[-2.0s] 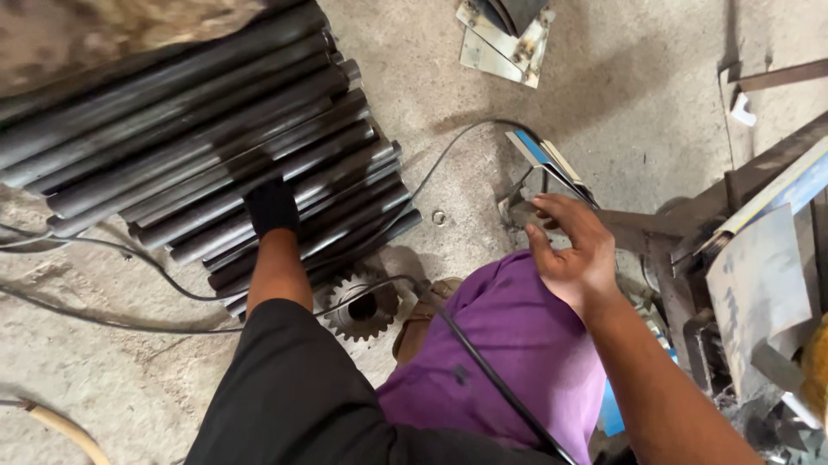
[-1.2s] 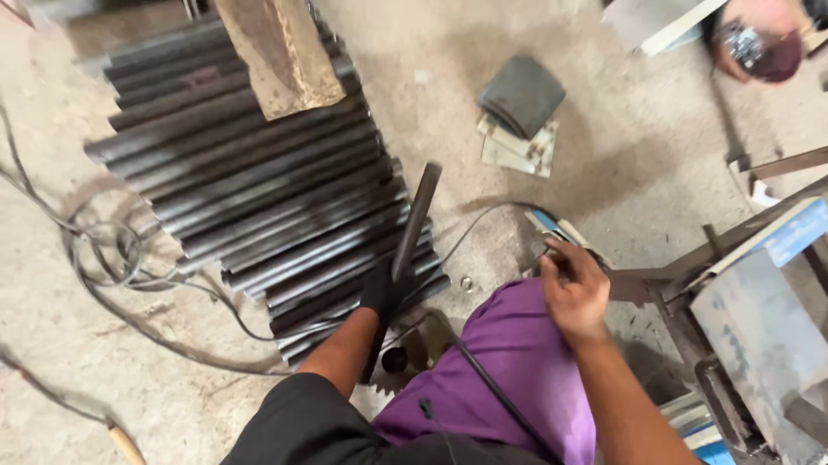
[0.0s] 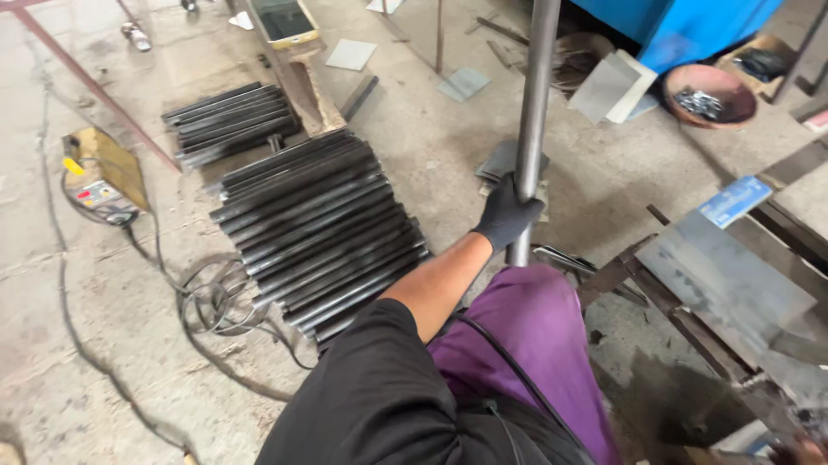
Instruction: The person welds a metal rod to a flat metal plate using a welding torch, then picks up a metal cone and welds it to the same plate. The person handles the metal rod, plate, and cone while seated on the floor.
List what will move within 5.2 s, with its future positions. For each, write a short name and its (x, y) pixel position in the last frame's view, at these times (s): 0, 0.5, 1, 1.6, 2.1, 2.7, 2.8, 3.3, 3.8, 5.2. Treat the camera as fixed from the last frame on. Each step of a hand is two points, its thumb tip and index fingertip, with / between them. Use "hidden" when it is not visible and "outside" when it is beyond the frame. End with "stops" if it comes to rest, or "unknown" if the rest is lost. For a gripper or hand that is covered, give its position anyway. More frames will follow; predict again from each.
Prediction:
dark steel pipe: (536, 103) (492, 90) (524, 131) (574, 140) (653, 178) (633, 205) (633, 203) (632, 192) (643, 204) (656, 234)
welding torch (electrode holder) with cable: hidden hidden hidden outside outside (818, 415) (772, 387) outside outside (804, 437)
left hand: (543, 200)/(530, 179) (549, 153)/(532, 142) (586, 179)/(583, 171) (637, 216)/(628, 197) (707, 254)/(708, 238) (676, 269)/(679, 252) (681, 272)/(682, 254) (686, 254)/(680, 235) (688, 281)/(680, 258) (690, 289)/(680, 261)

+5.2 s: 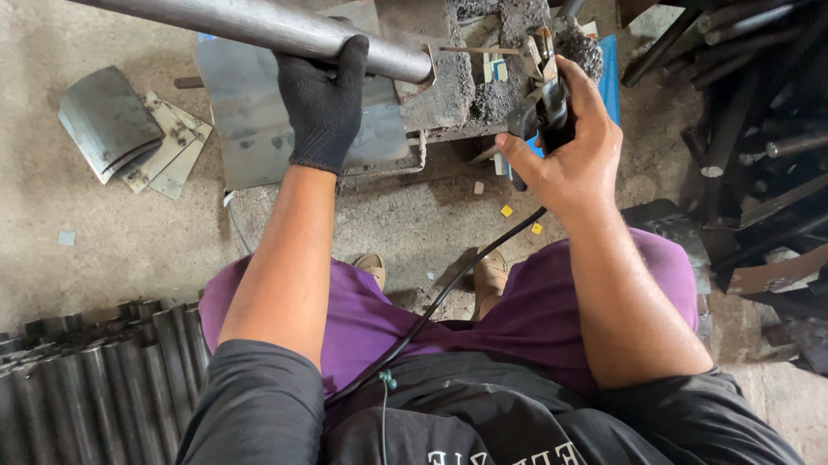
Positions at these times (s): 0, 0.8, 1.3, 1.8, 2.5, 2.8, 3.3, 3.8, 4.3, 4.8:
dark steel pipe: (265, 25) (288, 27) (291, 23) (289, 20) (297, 21) (297, 18) (299, 19) (308, 15) (306, 11) hidden
welding torch (electrode holder) with cable: (546, 101) (527, 108) (525, 107) (518, 106) (516, 109) (516, 112) (520, 108) (520, 111) (520, 108) hidden
left hand: (360, 42)/(321, 19) (369, 40)/(333, 18) (370, 39)/(332, 18) (368, 33)/(326, 5) (369, 33)/(316, 6) (370, 31)/(331, 11) (371, 31)/(319, 4) (374, 27)/(326, 2) (372, 25)/outside (371, 19)/(337, 5)
right hand: (501, 137)/(559, 64) (487, 151)/(539, 68) (483, 151)/(536, 67) (482, 147)/(525, 67) (480, 150)/(527, 67) (483, 146)/(522, 68) (484, 149)/(531, 65) (489, 149)/(524, 84) (488, 149)/(533, 65) (495, 134)/(521, 89)

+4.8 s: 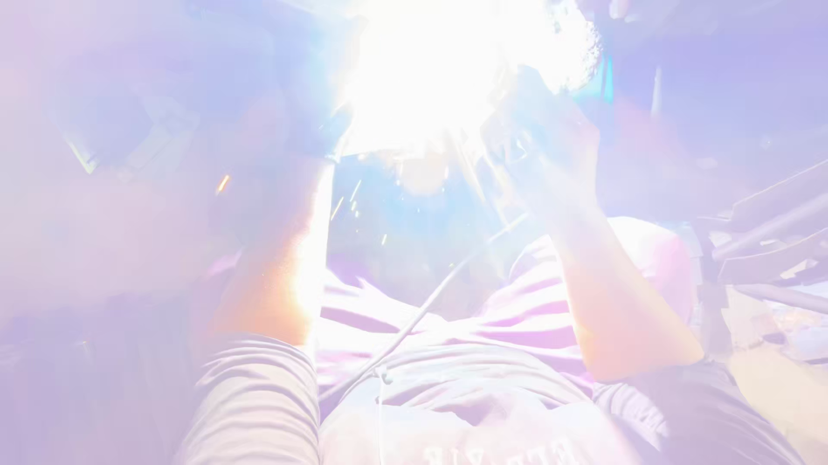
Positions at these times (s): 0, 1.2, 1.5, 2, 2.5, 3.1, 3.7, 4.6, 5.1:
dark steel pipe: hidden (278, 1) outside outside outside outside outside outside (205, 6)
flat grey metal plate: (293, 100) (293, 100) (293, 100) (293, 100) (293, 100) (293, 100) (288, 104) outside outside
welding torch (electrode holder) with cable: hidden (459, 188) (451, 177) (453, 169) (458, 167) (461, 162) (589, 111) (491, 103) (457, 112)
left hand: (363, 25)/(328, 12) (307, 2)/outside (310, 1)/outside outside outside outside outside outside (334, 12)/outside
right hand: (486, 137)/(511, 92) (443, 216)/(457, 157) (436, 201)/(449, 145) (440, 198)/(459, 140) (444, 195)/(458, 140) (449, 191)/(471, 130) (591, 91)/(593, 88) (461, 147)/(499, 76) (436, 147)/(468, 84)

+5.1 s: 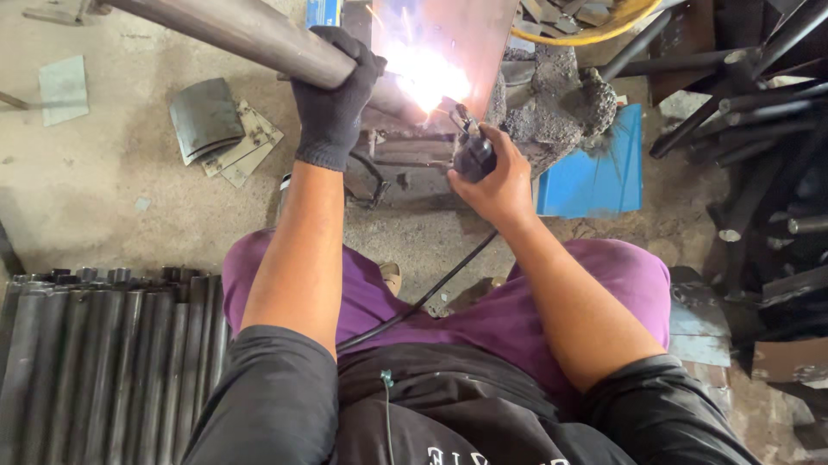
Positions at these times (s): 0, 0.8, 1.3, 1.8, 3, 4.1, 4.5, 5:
dark steel pipe: (291, 49) (288, 39) (283, 38) (282, 38) (217, 25) (493, 210) (445, 246) (444, 246)
flat grey metal plate: (442, 36) (434, 36) (430, 35) (428, 35) (456, 20) (449, 237) (437, 223) (439, 221)
welding torch (electrode holder) with cable: (472, 146) (471, 154) (470, 161) (465, 164) (735, 337) hidden hidden hidden
left hand: (377, 60)/(348, 45) (360, 44)/(336, 38) (358, 42)/(334, 33) (358, 44)/(330, 35) (287, 36)/(224, 1) (470, 201)/(479, 202) (448, 253)/(451, 259) (447, 250)/(452, 252)
right hand: (451, 172)/(484, 125) (453, 175)/(484, 130) (452, 181)/(482, 137) (449, 183)/(476, 139) (768, 329)/(742, 310) (686, 203)/(686, 199) (497, 227)/(502, 205) (495, 218)/(500, 195)

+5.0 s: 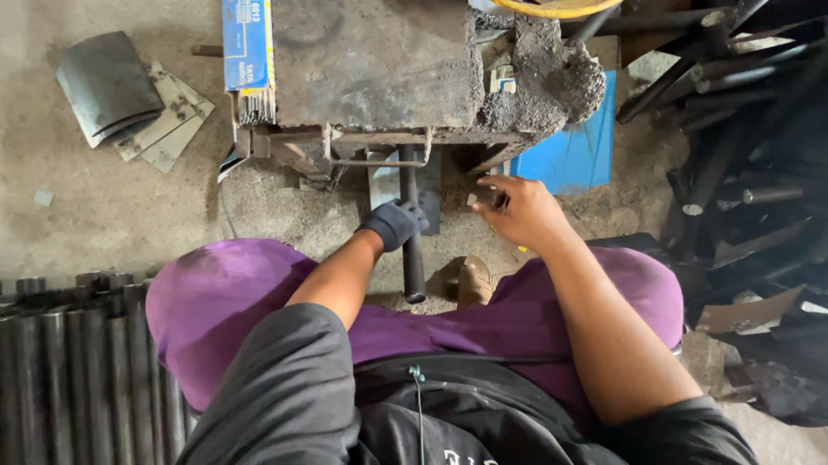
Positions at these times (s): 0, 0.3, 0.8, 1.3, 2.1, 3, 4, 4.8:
dark steel pipe: (410, 222) (411, 217) (406, 215) (410, 213) (419, 202) (426, 199) (416, 191) (419, 184)
flat grey metal plate: (404, 194) (408, 194) (411, 198) (414, 199) (411, 187) (415, 182) (410, 185) (411, 174)
left hand: (414, 227)/(419, 228) (411, 239)/(402, 225) (422, 255)/(401, 258) (425, 257)/(402, 249) (444, 249)/(412, 237) (452, 230)/(426, 225) (438, 218)/(422, 213) (443, 212)/(426, 203)
right hand: (477, 209)/(482, 180) (479, 200)/(484, 170) (487, 208)/(491, 185) (506, 208)/(511, 193) (518, 196)/(524, 183) (542, 198)/(548, 190) (519, 196)/(524, 184) (530, 202)/(536, 190)

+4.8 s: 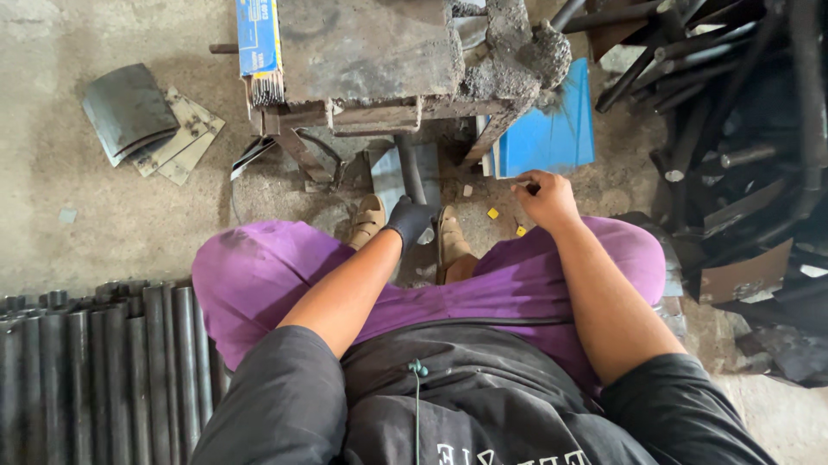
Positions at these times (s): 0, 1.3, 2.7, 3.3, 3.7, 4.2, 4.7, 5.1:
dark steel pipe: (414, 187) (416, 191) (426, 193) (431, 199) stops
left hand: (436, 208)/(421, 203) (433, 212)/(421, 211) (450, 263)/(475, 249) (366, 216)/(336, 156) (362, 210)/(330, 149) (361, 204)/(327, 147) (359, 195)/(317, 144) (376, 209)/(358, 153)
right hand: (515, 189)/(520, 180) (509, 194)/(515, 184) (507, 199)/(512, 186) (509, 196)/(514, 184) (508, 198)/(514, 185) (508, 200)/(514, 187) (513, 206)/(517, 193) (518, 205)/(523, 192)

